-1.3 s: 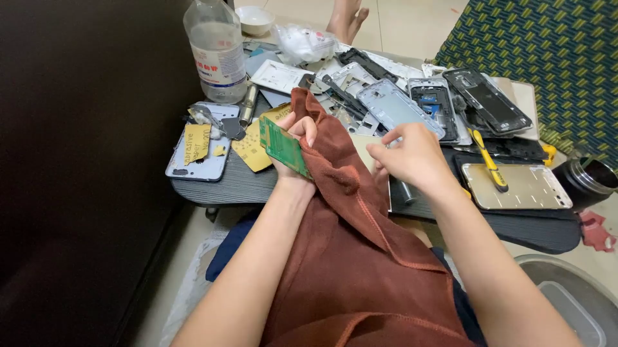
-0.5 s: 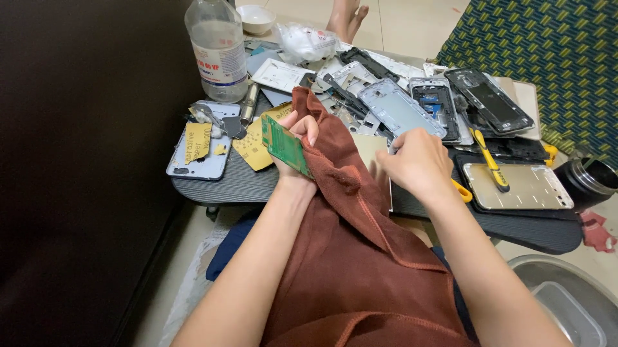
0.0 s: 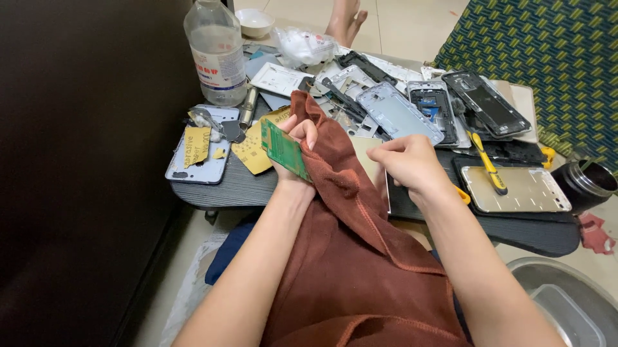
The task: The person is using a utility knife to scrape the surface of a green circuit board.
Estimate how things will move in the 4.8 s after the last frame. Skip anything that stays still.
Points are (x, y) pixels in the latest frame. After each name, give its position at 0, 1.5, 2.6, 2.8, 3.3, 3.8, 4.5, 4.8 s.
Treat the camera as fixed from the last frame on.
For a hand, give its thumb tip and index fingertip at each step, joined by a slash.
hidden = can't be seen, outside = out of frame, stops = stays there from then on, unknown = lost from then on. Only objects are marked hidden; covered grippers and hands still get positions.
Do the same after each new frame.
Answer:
green circuit board: (284, 151) (281, 151) (285, 151) (285, 151) (289, 143) (355, 118) (326, 147) (326, 148)
yellow-handled knife with long blade: (462, 196) (462, 196) (462, 196) (462, 196) (462, 196) (421, 169) (413, 165) (420, 168)
beige and white phone screen panel: (368, 156) (401, 104) (357, 73) (361, 75) (378, 78) stops
pale blue phone back shell: (400, 114) (400, 114) (365, 92) (369, 94) (400, 97) stops
left hand: (293, 116)/(301, 146) (288, 113)/(300, 139) (288, 108)/(302, 134) (289, 108)/(303, 133) (299, 102)/(311, 128) (354, 100)/(373, 118) (337, 111)/(354, 129) (337, 111)/(352, 128)
right hand: (370, 155)/(373, 159) (401, 99)/(410, 78) (354, 107)/(366, 89) (363, 105)/(377, 81) (391, 158)/(403, 163) (408, 170)/(432, 154) (408, 173)/(430, 167) (414, 172)/(432, 159)

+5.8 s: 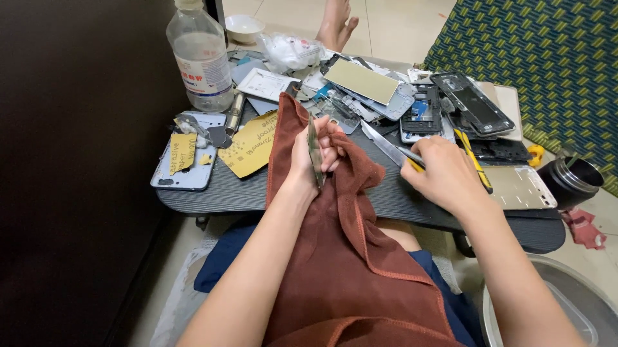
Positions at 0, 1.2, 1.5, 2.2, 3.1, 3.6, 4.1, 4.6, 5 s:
green circuit board: (315, 151) (322, 156) (353, 140) (346, 170) (353, 171) (353, 171) (348, 170) (344, 167) (337, 160)
yellow-handled knife with long blade: (413, 164) (408, 163) (408, 163) (422, 135) (365, 147) (427, 148) (418, 170) (417, 170) (399, 146)
left hand: (324, 115)/(340, 131) (329, 115)/(345, 132) (360, 112)/(368, 123) (327, 118)/(325, 137) (334, 116)/(332, 122) (366, 143)/(332, 131) (350, 189)/(330, 149) (347, 186)/(322, 153) (343, 176)/(312, 150)
right hand: (405, 164)/(415, 157) (412, 167)/(416, 167) (417, 155)/(418, 163) (430, 129)/(423, 134) (409, 158)/(369, 134) (425, 116)/(400, 115) (386, 156)/(390, 150) (385, 161)/(384, 156) (374, 126)/(367, 121)

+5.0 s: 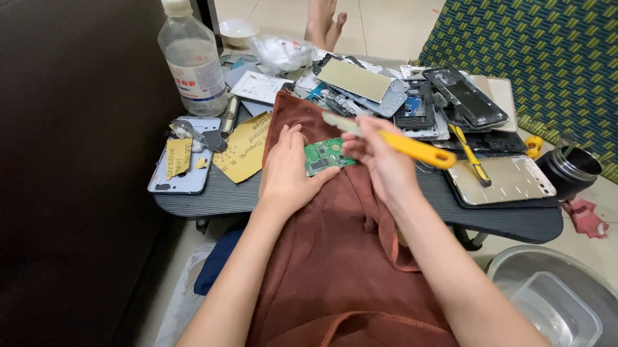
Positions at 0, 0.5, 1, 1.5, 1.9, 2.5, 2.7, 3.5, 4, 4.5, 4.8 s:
yellow-handled knife with long blade: (391, 141) (400, 149) (405, 154) stops
right hand: (365, 122)/(358, 117) (362, 139)/(359, 131) (368, 146)/(362, 140) (368, 146)/(363, 143) (369, 147)/(366, 143) (366, 150)/(361, 146) (368, 146)/(363, 143) (366, 149)/(361, 146) (369, 149)/(364, 146) (365, 152)/(360, 148) (363, 152)/(359, 148)

